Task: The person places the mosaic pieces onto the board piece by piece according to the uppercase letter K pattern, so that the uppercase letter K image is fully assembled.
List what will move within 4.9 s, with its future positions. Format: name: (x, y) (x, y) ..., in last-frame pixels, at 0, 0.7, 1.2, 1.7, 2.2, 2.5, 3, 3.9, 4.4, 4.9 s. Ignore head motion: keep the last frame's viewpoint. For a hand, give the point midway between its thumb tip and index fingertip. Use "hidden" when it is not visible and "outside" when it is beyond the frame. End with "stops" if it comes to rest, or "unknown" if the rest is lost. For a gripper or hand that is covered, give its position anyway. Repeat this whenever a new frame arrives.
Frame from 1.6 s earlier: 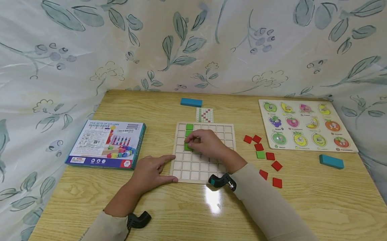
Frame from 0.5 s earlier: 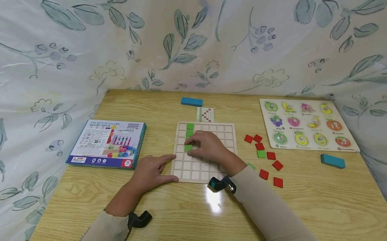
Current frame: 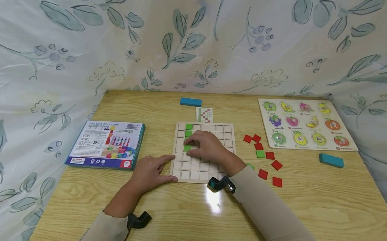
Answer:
green square mosaic tile: (251, 167) (251, 167) (251, 167) (251, 167) (251, 167) (251, 167) (251, 167) (250, 166) (249, 164) (242, 161)
right hand: (186, 149) (189, 153) (198, 158) (214, 162) (235, 164) (246, 165) (252, 168) (253, 166) (253, 162) (246, 159)

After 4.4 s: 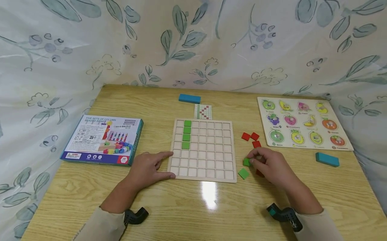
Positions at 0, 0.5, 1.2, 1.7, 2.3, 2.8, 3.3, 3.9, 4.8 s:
green square mosaic tile: (247, 162) (240, 159) (224, 157) (211, 157) (196, 154) (187, 152) stops
right hand: (251, 160) (244, 157) (226, 155) (213, 155) (198, 152) (188, 150) (186, 151) (186, 153) (208, 161)

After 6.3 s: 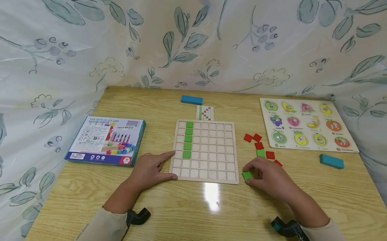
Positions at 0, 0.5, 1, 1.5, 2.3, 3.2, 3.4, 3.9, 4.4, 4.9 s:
green square mosaic tile: (247, 175) (246, 176) (244, 171) (231, 169) (210, 168) (187, 164) stops
right hand: (246, 178) (249, 175) (247, 169) (234, 166) (210, 166) (188, 162) (186, 162) (186, 164) stops

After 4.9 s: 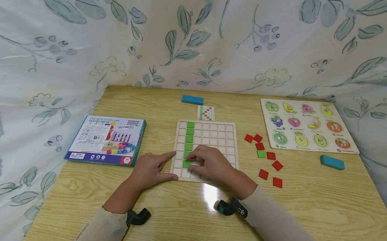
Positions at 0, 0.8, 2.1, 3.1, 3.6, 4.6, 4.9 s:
green square mosaic tile: (261, 154) (261, 154) (262, 153) (259, 159) (249, 159) (210, 167) (199, 170)
right hand: (189, 166) (222, 165) (263, 156) (259, 161) (250, 161) (209, 169) (197, 172)

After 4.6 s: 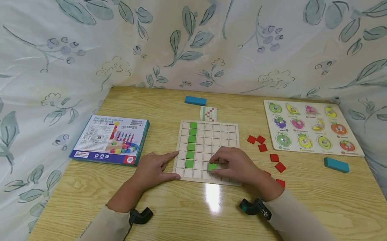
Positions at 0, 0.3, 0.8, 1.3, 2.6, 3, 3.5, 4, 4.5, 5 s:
green square mosaic tile: (213, 167) (201, 170) (189, 172) stops
right hand: (211, 170) (199, 172) (188, 174) (187, 175) (191, 175) (201, 174) (224, 175) (248, 177) (273, 181) (280, 186)

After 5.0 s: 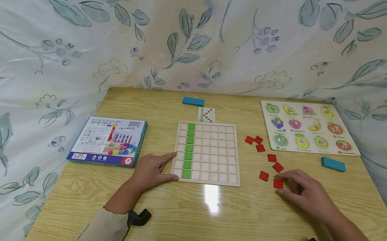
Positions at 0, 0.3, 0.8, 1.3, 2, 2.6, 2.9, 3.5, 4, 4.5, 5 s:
red square mosaic tile: (278, 183) (278, 183) (277, 180) (264, 163) (244, 142) (227, 133) (222, 128) stops
right hand: (278, 186) (278, 186) (277, 182) (264, 166) (243, 143) (227, 133) (223, 130) (223, 129) (223, 129) (224, 128) (228, 134)

